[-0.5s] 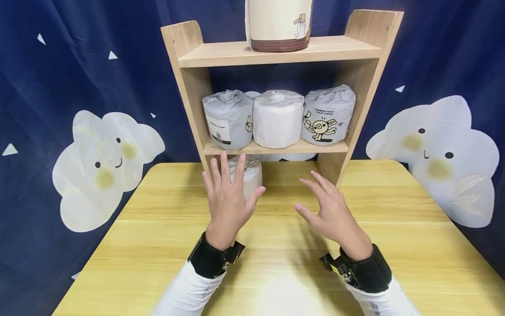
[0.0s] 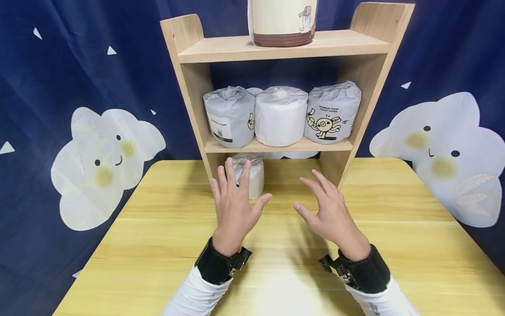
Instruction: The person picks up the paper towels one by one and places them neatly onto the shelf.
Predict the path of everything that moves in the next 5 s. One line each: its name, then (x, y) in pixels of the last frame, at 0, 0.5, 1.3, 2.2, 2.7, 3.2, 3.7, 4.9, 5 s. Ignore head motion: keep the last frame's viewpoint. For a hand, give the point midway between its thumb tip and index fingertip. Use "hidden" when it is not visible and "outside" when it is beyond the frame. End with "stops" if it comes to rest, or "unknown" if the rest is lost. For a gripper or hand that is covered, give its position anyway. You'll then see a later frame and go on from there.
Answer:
white wrapped paper roll with dark green label: (247, 176) (247, 176) (247, 176) (247, 176) (243, 174) (243, 174) (246, 176) (262, 196) (264, 199)
left hand: (261, 179) (270, 193) (261, 189) unknown
right hand: (299, 193) (281, 189) (259, 176) (241, 175) (239, 175) (239, 174) (239, 175) (256, 200) (259, 204)

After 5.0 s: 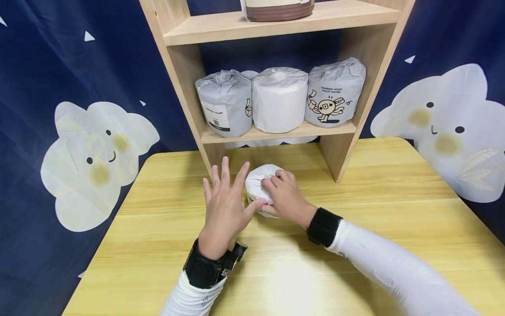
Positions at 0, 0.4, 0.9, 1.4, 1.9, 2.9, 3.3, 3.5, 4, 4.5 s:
white wrapped paper roll with dark green label: (266, 190) (278, 202) (281, 205) (282, 203) (283, 198) (291, 182) (294, 177) (295, 175) (299, 166) (303, 159)
right hand: (261, 195) (275, 208) (278, 211) (279, 209) (280, 206) (288, 190) (291, 185) (293, 182) (298, 173) (303, 165)

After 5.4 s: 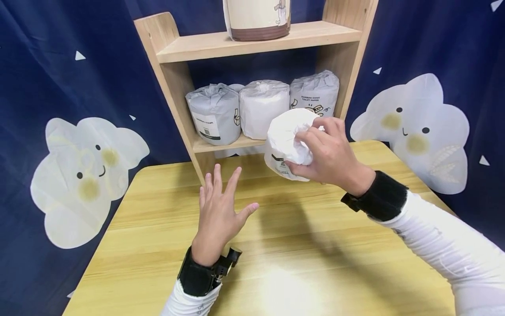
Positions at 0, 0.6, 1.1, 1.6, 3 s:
white wrapped paper roll with dark green label: (294, 145) (301, 132) (309, 119) (314, 105) hidden
right hand: (295, 149) (303, 134) (310, 123) (317, 108) unknown

